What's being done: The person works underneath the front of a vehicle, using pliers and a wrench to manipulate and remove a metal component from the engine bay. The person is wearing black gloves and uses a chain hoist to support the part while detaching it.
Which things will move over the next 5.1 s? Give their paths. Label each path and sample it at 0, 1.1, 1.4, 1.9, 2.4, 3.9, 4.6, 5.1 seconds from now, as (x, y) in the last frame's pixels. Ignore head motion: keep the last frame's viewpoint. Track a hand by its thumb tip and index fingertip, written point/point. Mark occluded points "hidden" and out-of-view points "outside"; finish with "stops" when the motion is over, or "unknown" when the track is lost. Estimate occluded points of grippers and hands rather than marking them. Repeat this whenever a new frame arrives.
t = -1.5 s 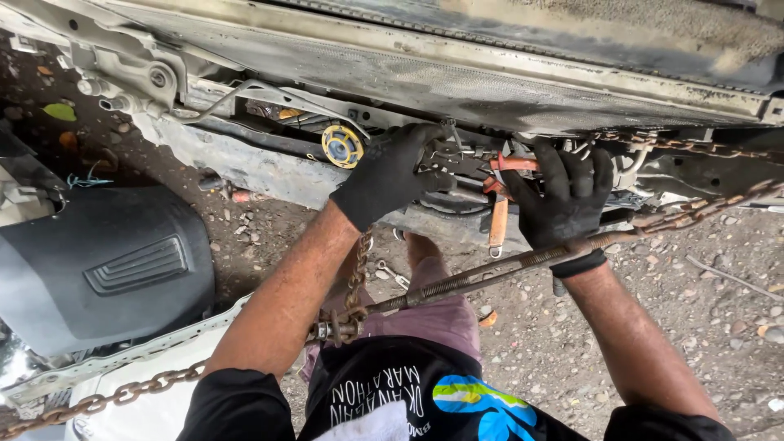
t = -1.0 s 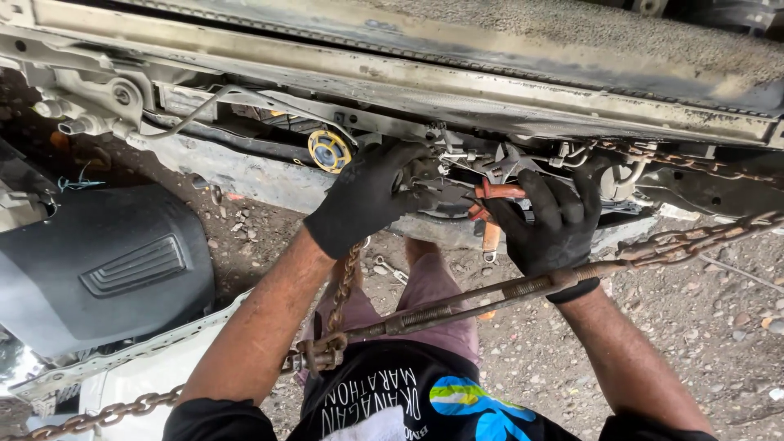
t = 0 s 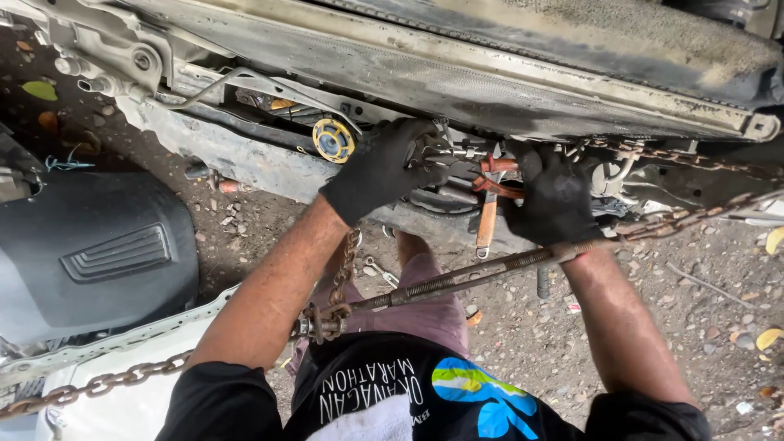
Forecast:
orange-handled pliers: (490, 174) (504, 174) (490, 180) (480, 203) (478, 244) (457, 227) (409, 216) (387, 205)
left hand: (439, 176)/(432, 122) (421, 182)/(418, 113) (422, 178)/(423, 128) (415, 172)/(418, 125) (293, 203)/(278, 160) (294, 269)/(294, 244) (400, 200)/(402, 187) (378, 173)/(385, 177)
right hand: (510, 200)/(518, 161) (508, 201)/(510, 188) (504, 209)/(508, 195) (498, 225)/(501, 213) (487, 247)/(496, 243) (461, 252)/(461, 243) (410, 241)/(405, 217) (391, 234)/(385, 217)

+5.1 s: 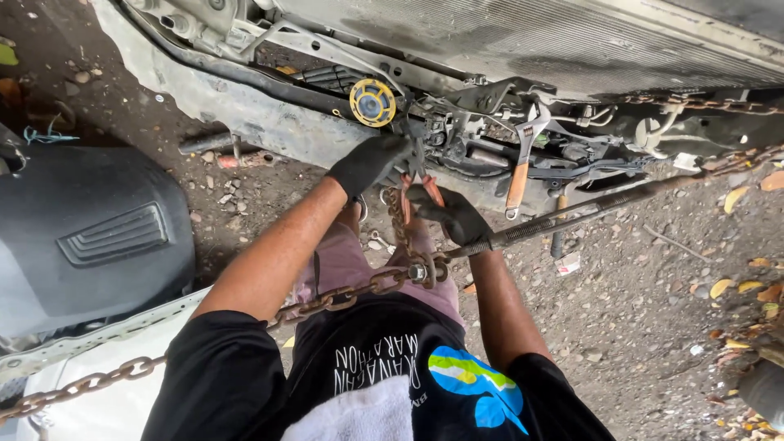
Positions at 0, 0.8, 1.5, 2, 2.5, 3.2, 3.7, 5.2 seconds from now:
orange-handled pliers: (418, 181) (564, 247) (396, 24) (411, 45) (425, 39) (417, 38) hidden hidden
left hand: (410, 146)/(411, 151) (394, 122)/(385, 117) (201, 219)/(181, 205) (192, 221)/(181, 217) (188, 233)/(176, 220) (194, 241)/(177, 221) (207, 245)/(196, 226) (428, 84)/(425, 75)
right hand: (422, 213)/(413, 194) (541, 259)/(538, 248) (394, 33)/(415, 14) (401, 61)/(429, 30) (412, 56)/(443, 25) (417, 38)/(426, 19) (406, 53)/(413, 31) (354, 64)/(364, 27)

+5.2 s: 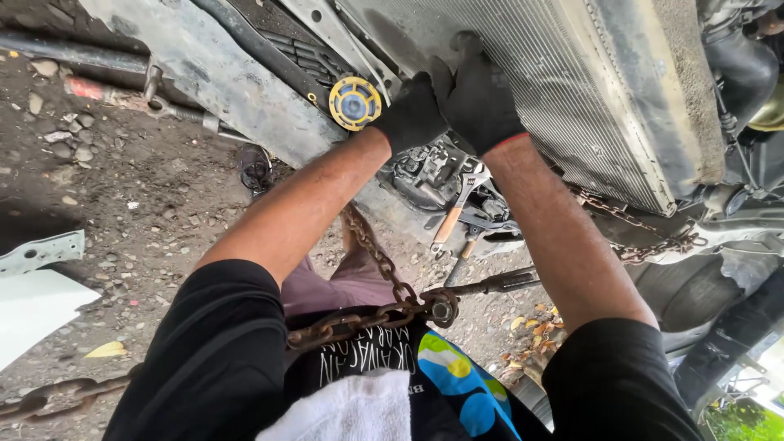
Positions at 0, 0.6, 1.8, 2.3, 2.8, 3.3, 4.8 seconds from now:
orange-handled pliers: hidden (443, 83) (425, 59) (431, 73) (432, 84) (437, 84) (443, 88)
left hand: (456, 111)/(452, 102) (469, 92)/(449, 96) (453, 60)/(445, 76) (456, 53)/(449, 65) (446, 67)/(449, 66) (443, 60)/(451, 54) (463, 54)/(460, 59)
right hand: (434, 66)/(459, 38) (494, 135)/(506, 124) (498, 145)/(500, 132) (495, 152)/(502, 131) (492, 158)/(493, 146) (501, 142)/(501, 130) (490, 151)/(490, 142)

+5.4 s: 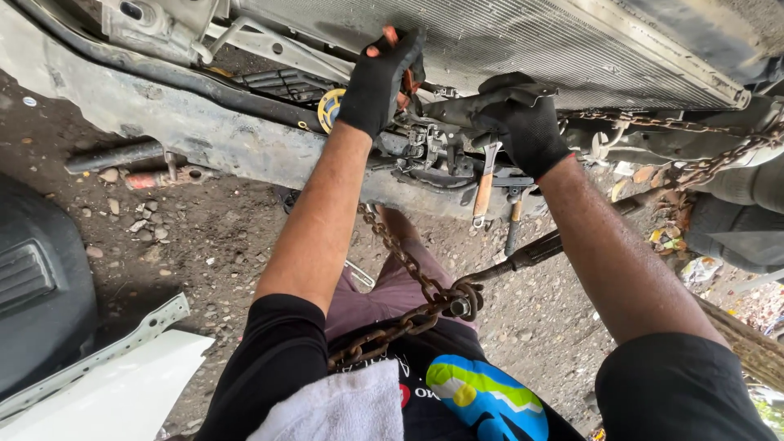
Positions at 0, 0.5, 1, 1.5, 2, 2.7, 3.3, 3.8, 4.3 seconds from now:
orange-handled pliers: (405, 76) (417, 80) (388, 68) (470, 158) (558, 305) (567, 294) (526, 326) (582, 238) (608, 222)
left hand: (417, 39)/(416, 53) (419, 44)/(426, 47) (376, 40)/(384, 45) (449, 173)/(458, 145) (546, 334)/(546, 311) (474, 351)/(468, 330) (532, 332)/(530, 313) (580, 238)/(575, 224) (605, 239)/(588, 228)
right hand: (480, 116)/(479, 101) (489, 107)/(486, 93) (494, 140)/(512, 137) (541, 272)/(538, 245) (561, 304)/(535, 289) (596, 295)/(579, 282) (548, 322)/(539, 313) (607, 268)/(582, 245) (609, 253)/(589, 254)

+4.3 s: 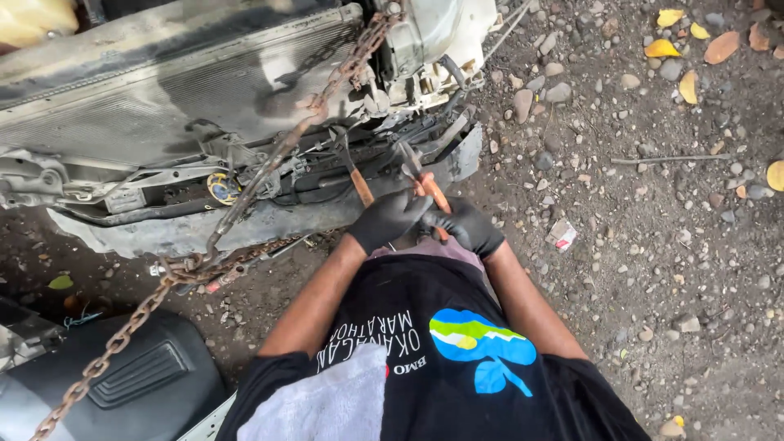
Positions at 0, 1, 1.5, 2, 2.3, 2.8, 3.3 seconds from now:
orange-handled pliers: (424, 186) (473, 68) (471, 26) (469, 54) (469, 54) hidden hidden
hammer with wooden handle and black grip: (427, 203) (427, 203) (427, 203) (427, 203) (419, 209) (419, 195) (480, 149)
left hand: (425, 205)/(419, 202) (270, 180)/(249, 188) (280, 198)/(259, 213) (272, 196)/(254, 209) (264, 196)/(241, 212) (256, 173)/(234, 187) (249, 186)/(227, 193)
right hand: (427, 219)/(431, 227) (465, 86)/(475, 85) (469, 58)/(479, 43) (441, 215)/(451, 206) (423, 221)/(431, 218) (418, 216)/(412, 221) (469, 161)/(462, 161)

